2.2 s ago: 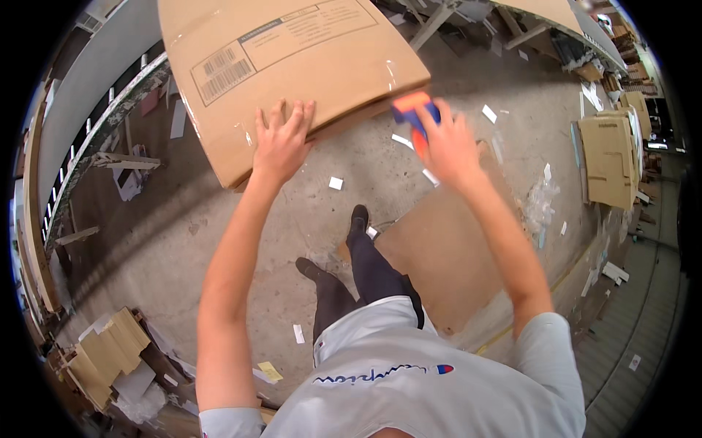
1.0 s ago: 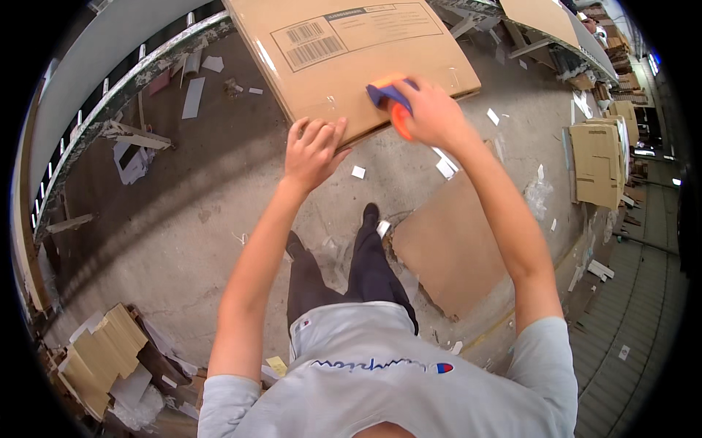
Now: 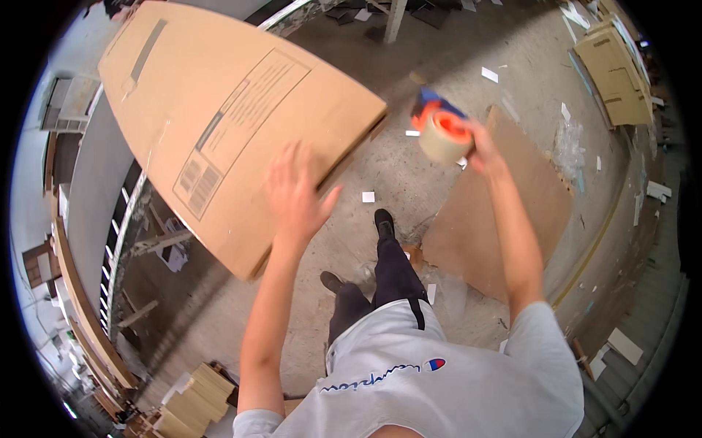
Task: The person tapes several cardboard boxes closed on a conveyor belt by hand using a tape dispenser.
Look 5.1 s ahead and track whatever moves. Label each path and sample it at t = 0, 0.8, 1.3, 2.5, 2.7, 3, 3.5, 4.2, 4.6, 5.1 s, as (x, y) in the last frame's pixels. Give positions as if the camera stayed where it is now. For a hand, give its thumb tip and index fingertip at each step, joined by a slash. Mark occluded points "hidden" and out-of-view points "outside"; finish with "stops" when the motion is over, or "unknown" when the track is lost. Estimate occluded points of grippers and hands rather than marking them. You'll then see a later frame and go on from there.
long flat cardboard box: (203, 109) (185, 113) (202, 104) (181, 165) (179, 157) (166, 240) (175, 284) (198, 288) (206, 257) (192, 208)
blue and orange tape dispenser: (441, 126) (412, 116) (385, 117) (207, 336) (198, 305) (211, 304) (251, 333) (198, 307) (268, 332) (223, 341)
left hand: (336, 190)/(307, 144) (350, 158)/(338, 109) (343, 177)/(329, 126) (344, 153)/(342, 128) (344, 158)/(348, 128) (297, 276)/(320, 256) (273, 298)/(297, 301) (256, 353)/(267, 340) (266, 325)/(284, 310) (253, 303)/(271, 298)
right hand: (447, 127)/(432, 123) (428, 109)/(423, 112) (394, 116)/(388, 118) (204, 347)/(220, 333) (199, 318)/(216, 299) (218, 311)/(224, 291) (253, 343)/(269, 329) (207, 313)/(203, 291) (269, 343)/(282, 329) (225, 347)/(235, 335)

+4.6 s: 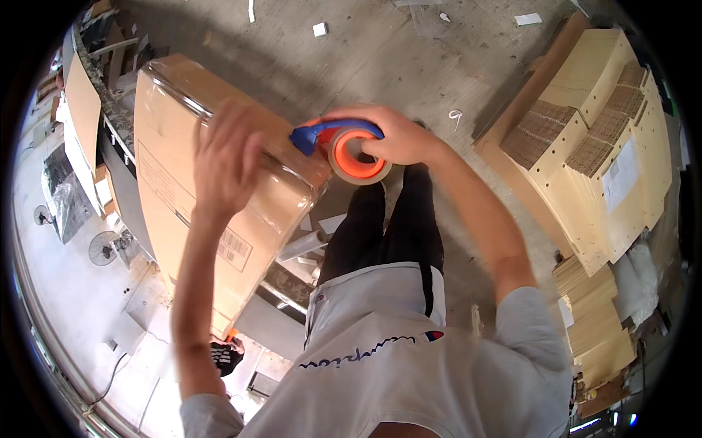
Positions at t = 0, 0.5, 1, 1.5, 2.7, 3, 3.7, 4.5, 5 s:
long flat cardboard box: (197, 214) (204, 225) (219, 244) (219, 244) (234, 260) (258, 257) (281, 258) (287, 259) (242, 298)
blue and orange tape dispenser: (346, 148) (385, 229) (368, 263) (459, 122) (207, 110) (226, 84) (228, 114) (319, 145) (206, 1)
left hand: (268, 147)/(262, 122) (254, 164)/(257, 140) (319, 208)/(306, 183) (382, 206)/(362, 196) (217, 117)/(187, 152) (196, 160)/(187, 175) (238, 140)/(190, 177) (207, 143)/(194, 182) (294, 102)/(301, 116)
right hand: (375, 150)/(337, 125) (406, 231)/(372, 206) (373, 258)/(351, 255) (464, 131)/(459, 111) (205, 91)/(202, 116) (226, 64)/(219, 101) (223, 91)/(215, 116) (313, 136)/(319, 159) outside/(205, 4)

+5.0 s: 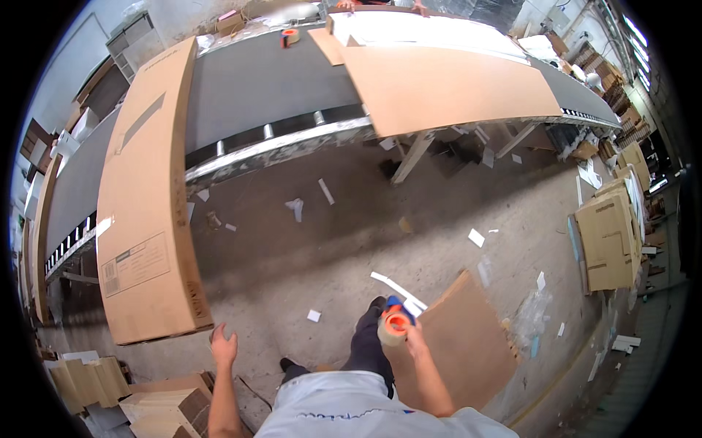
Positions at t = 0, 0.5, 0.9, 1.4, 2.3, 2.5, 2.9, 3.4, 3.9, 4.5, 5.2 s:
blue and orange tape dispenser: (396, 321) (461, 222) (489, 161) (438, 99) (439, 98) (440, 98) (436, 109) (437, 102) (435, 96) (435, 101) (404, 70)
long flat cardboard box: (439, 77) (445, 54) (496, 11) (483, 31) (470, 45) (458, 29) outside (428, 0) (409, 15) (392, 32) (382, 10)
left hand: (235, 335)/(226, 329) (361, 132)/(357, 136) (352, 46)/(352, 49) (344, 9)/(327, 17) outside/(320, 3) outside outside outside outside (309, 18)/(302, 23) (305, 19)/(297, 26)
right hand: (398, 325)/(397, 314) (469, 233)/(462, 226) (490, 171)/(484, 166) (439, 101)/(430, 96) (429, 92)/(420, 93) (435, 96)/(425, 98) (438, 109)/(429, 108) (440, 106)/(432, 106) (442, 103)/(435, 102) (444, 110)/(440, 113) (386, 51)/(385, 48)

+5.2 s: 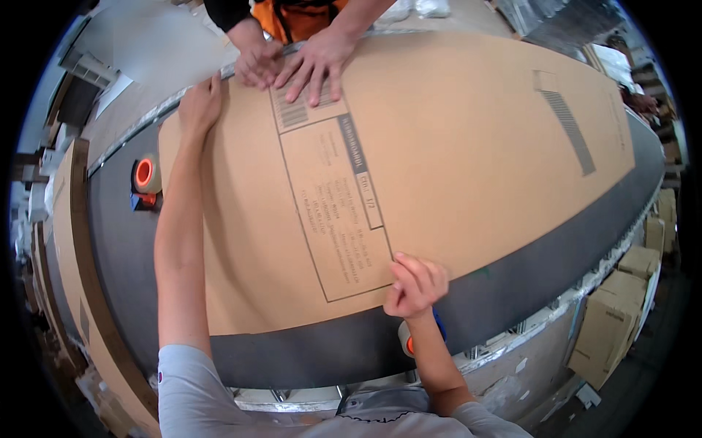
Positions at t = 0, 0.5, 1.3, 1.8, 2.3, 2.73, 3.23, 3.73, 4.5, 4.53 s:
long flat cardboard box: (417, 170) (411, 174) (539, 158) (571, 131) (568, 127) (552, 134) (552, 127) (546, 128) stops
left hand: (215, 74)/(208, 86) (231, 113)/(219, 95) (411, 230)/(391, 207) (548, 185)/(545, 159) (557, 157)/(553, 139) (548, 44)/(534, 37) (552, 47)/(534, 42) (543, 46)/(526, 43) (550, 49)/(530, 46) (550, 49)/(530, 45)
right hand: (396, 279)/(395, 266) (391, 280)/(391, 276) (570, 169)/(575, 155) (581, 93)/(582, 80) (565, 54)/(561, 53) (566, 54)/(562, 54) (569, 53)/(567, 56) (564, 48)/(563, 49) (578, 54)/(576, 53) (581, 59)/(579, 59)

